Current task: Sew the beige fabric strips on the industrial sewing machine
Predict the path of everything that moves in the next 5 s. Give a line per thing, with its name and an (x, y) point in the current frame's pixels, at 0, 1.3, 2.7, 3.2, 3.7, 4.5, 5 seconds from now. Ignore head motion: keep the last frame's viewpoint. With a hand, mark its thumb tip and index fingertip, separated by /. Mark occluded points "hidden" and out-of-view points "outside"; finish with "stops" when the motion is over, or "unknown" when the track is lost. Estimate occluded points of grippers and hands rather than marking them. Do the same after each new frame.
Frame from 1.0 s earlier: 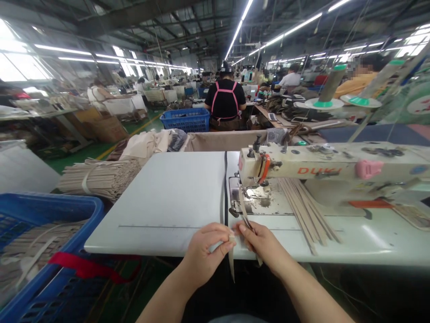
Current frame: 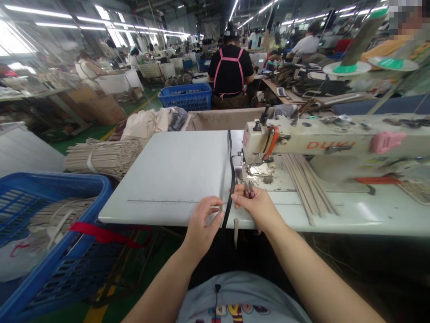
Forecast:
pink thread snips: (249, 190) (245, 216) (246, 207) hidden hidden (247, 214) (251, 196)
long black strap: (232, 178) (226, 172) hidden hidden hidden (220, 185) (237, 188)
left hand: (225, 212)/(226, 207) (229, 199)/(231, 202) unknown
right hand: (230, 194)/(234, 190) (240, 216)/(240, 219) (239, 213)/(239, 219) unknown

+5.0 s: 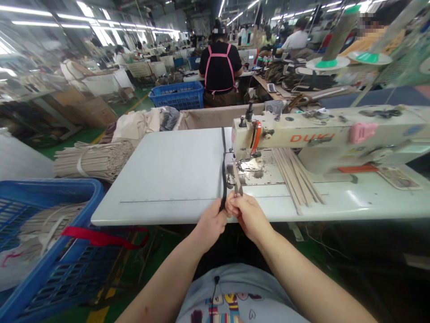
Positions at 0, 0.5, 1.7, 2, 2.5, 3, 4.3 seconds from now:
pink thread snips: (239, 191) (254, 195) (235, 210) (234, 200) (228, 217) (232, 219) (273, 204)
long black strap: (224, 184) (235, 191) (212, 193) (214, 193) (221, 193) (214, 191) (219, 190)
left hand: (232, 210)/(231, 209) (221, 221)/(223, 220) (211, 206)/(218, 210) (213, 211)/(220, 217) (220, 205)/(225, 213) (215, 200)/(219, 208) (211, 216)/(210, 215)
right hand: (230, 200)/(235, 208) (245, 204)/(254, 214) (225, 210)/(220, 213) (219, 205)/(222, 204) (225, 224)/(216, 229) (223, 223)/(221, 231) (255, 210)/(253, 217)

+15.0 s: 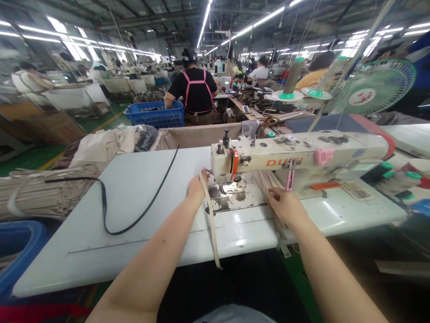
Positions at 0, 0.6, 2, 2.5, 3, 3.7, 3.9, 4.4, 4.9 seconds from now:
beige fabric strip: (212, 220) (216, 222) (218, 226) (218, 226) (216, 226) (213, 225) (214, 225) (214, 224) (215, 220)
beige fabric strip: (274, 205) (251, 239) (236, 238) (237, 236) (234, 224) (228, 207) (227, 208) (225, 200) hidden
left hand: (203, 168)/(210, 179) (215, 180)/(215, 183) stops
right hand: (272, 197)/(268, 194) (247, 233)/(250, 249) (233, 223)/(227, 213) (233, 223)/(227, 212) (234, 223)/(228, 210) (233, 222)/(228, 209) (245, 213)/(242, 211) (271, 203)/(273, 202) (267, 205)/(267, 199)

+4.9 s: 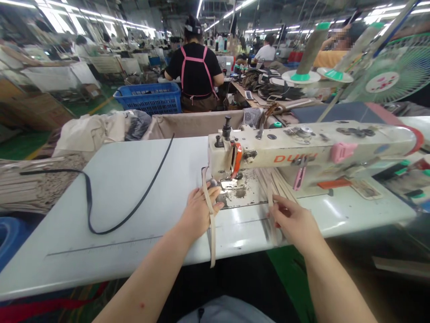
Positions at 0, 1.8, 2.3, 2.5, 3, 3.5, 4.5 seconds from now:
beige fabric strip: (271, 208) (241, 250) (239, 244) (235, 235) (230, 214) (226, 212) hidden
beige fabric strip: hidden hidden hidden hidden hidden (273, 197) (273, 240)
left hand: (219, 202)/(222, 191) (217, 173)/(221, 170) unknown
right hand: (270, 205)/(269, 197) (232, 225)/(227, 211) (233, 223)/(227, 209) (233, 222)/(228, 208) (234, 223)/(230, 211) (273, 201)/(274, 199) (267, 226)/(263, 212)

